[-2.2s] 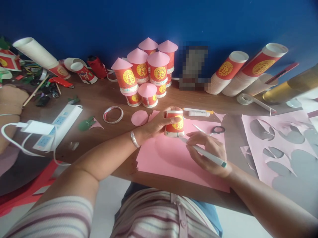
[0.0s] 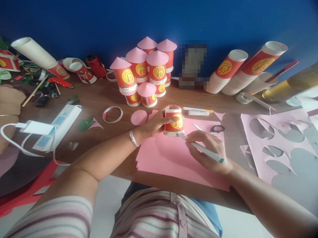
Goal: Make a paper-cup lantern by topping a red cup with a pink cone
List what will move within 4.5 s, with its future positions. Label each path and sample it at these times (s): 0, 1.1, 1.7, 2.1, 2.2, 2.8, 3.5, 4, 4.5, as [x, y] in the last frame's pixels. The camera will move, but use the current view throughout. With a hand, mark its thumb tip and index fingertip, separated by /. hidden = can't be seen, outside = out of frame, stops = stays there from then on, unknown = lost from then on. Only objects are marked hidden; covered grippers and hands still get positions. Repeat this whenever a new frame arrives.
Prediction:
right hand: [190, 142]/[188, 144] [186, 147]/[185, 150] [189, 143]/[187, 147] [188, 143]/[187, 146] [188, 143]/[186, 146] [189, 143]/[188, 148] [190, 142]/[188, 145] [192, 142]/[191, 146] [188, 147]/[185, 151]

